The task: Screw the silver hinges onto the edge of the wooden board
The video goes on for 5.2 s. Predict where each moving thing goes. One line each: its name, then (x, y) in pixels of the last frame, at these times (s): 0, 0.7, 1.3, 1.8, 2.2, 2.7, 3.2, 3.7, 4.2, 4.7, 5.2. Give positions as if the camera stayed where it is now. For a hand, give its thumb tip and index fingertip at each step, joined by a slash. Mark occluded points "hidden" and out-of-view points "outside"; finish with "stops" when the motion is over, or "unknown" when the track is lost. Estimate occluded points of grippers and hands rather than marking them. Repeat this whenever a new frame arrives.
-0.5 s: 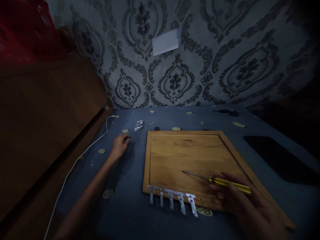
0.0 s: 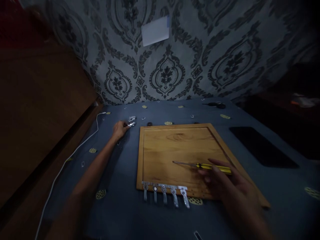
yellow and black screwdriver: (202, 166) (185, 149) stops
silver hinge: (131, 125) (135, 135) (196, 176) (204, 209) (213, 220) (202, 207) (197, 200) (198, 199) (198, 201) (207, 205) (217, 202)
left hand: (130, 125)/(128, 122) (134, 128)/(134, 127) (198, 173)/(188, 166) (206, 195)/(196, 189) (180, 178)/(178, 175) (177, 174)/(174, 171) (177, 176)/(179, 175) (180, 179)/(181, 182) (201, 227)/(189, 197) (200, 233)/(189, 193) (199, 233)/(189, 193)
right hand: (210, 164)/(208, 160) (192, 147)/(196, 136) (204, 182)/(198, 177) (211, 220)/(210, 229) (219, 232)/outside (204, 214)/(204, 225) (197, 206)/(199, 215) (195, 204)/(198, 217) (197, 208)/(200, 221) (207, 210)/(210, 228) (221, 209)/(221, 224)

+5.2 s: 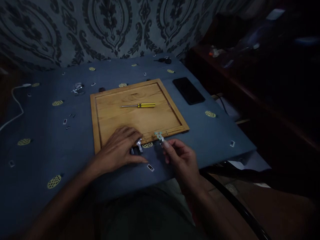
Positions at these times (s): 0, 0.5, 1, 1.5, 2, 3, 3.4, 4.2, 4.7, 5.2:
silver hinge: (160, 137) (147, 141) stops
left hand: (149, 163)/(143, 141) (149, 162)/(144, 142) (149, 162)/(144, 142) (149, 160)/(146, 141) (149, 153)/(145, 142) (147, 148)/(146, 141) stops
right hand: (162, 141)/(163, 150) (147, 146)/(152, 155) (145, 146)/(150, 154) (146, 146)/(149, 155) (148, 144)/(151, 157) (153, 146)/(148, 142) (153, 148)/(146, 141) stops

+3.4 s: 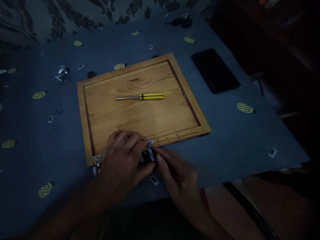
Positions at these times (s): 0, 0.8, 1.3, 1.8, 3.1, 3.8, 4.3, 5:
left hand: (149, 155)/(149, 147) (149, 156)/(148, 146) (149, 157)/(148, 147) (150, 156)/(148, 148) (149, 155)/(147, 147) (148, 158)/(145, 145) (148, 156)/(144, 147) (156, 161)/(146, 146)
right hand: (157, 158)/(148, 148) (157, 159)/(148, 147) (157, 159)/(149, 148) (158, 159)/(146, 148) (155, 158)/(142, 151) (152, 155)/(144, 163) (152, 155)/(145, 163) (158, 153)/(151, 148)

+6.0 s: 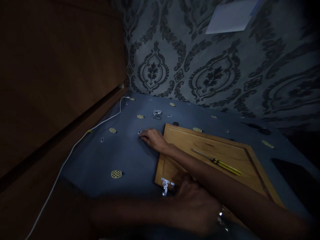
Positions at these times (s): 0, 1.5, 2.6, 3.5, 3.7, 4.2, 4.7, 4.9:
yellow and black screwdriver: (215, 161) (215, 161) (215, 161) (215, 161) (215, 161) (220, 163) outside outside
silver hinge: (222, 219) (217, 216) (219, 221) (217, 217) (217, 218) (217, 214) (217, 215) (218, 216)
small dark screw: (140, 138) (228, 210) (221, 208) (226, 209) hidden hidden hidden hidden
left hand: (221, 224)/(220, 212) (219, 230)/(213, 209) (219, 230)/(211, 209) (216, 228)/(211, 211) stops
right hand: (138, 142)/(138, 136) (227, 210)/(224, 208) (225, 219)/(216, 209) (231, 221)/(222, 208) (241, 203)/(232, 192) (232, 175)/(229, 173) outside outside

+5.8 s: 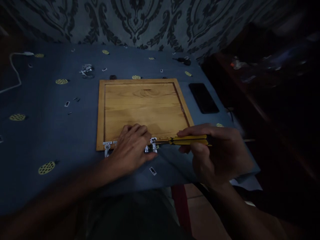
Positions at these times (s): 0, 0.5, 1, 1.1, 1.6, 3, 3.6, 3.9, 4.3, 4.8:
yellow and black screwdriver: (180, 141) (183, 138) (180, 137) (179, 136) (171, 130) (178, 132) (175, 132) (171, 131) stops
right hand: (188, 141)/(189, 132) (192, 136)/(195, 128) (189, 135)/(187, 127) (187, 134)/(185, 122) (169, 124)/(177, 123) (182, 125)/(185, 119) (176, 128)/(181, 121) (175, 128)/(173, 113) (164, 128)/(173, 124) (161, 128)/(165, 121)

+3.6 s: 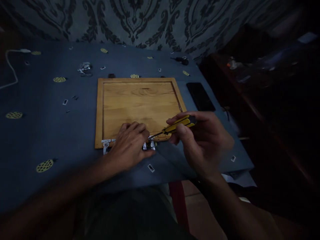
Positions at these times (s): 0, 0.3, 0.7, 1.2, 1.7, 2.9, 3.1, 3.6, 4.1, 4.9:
yellow and black screwdriver: (171, 128) (168, 127) (167, 127) (166, 125) (186, 125) (171, 125) (172, 124) (180, 123) (182, 126) (171, 126)
right hand: (173, 124)/(178, 117) (172, 125)/(170, 110) (162, 124)/(170, 120) (158, 124)/(163, 118) (178, 119)/(189, 120) (161, 125)/(171, 121) (164, 124)/(166, 110) (170, 118)/(179, 120) (173, 120)/(183, 125) (166, 124)/(166, 121)

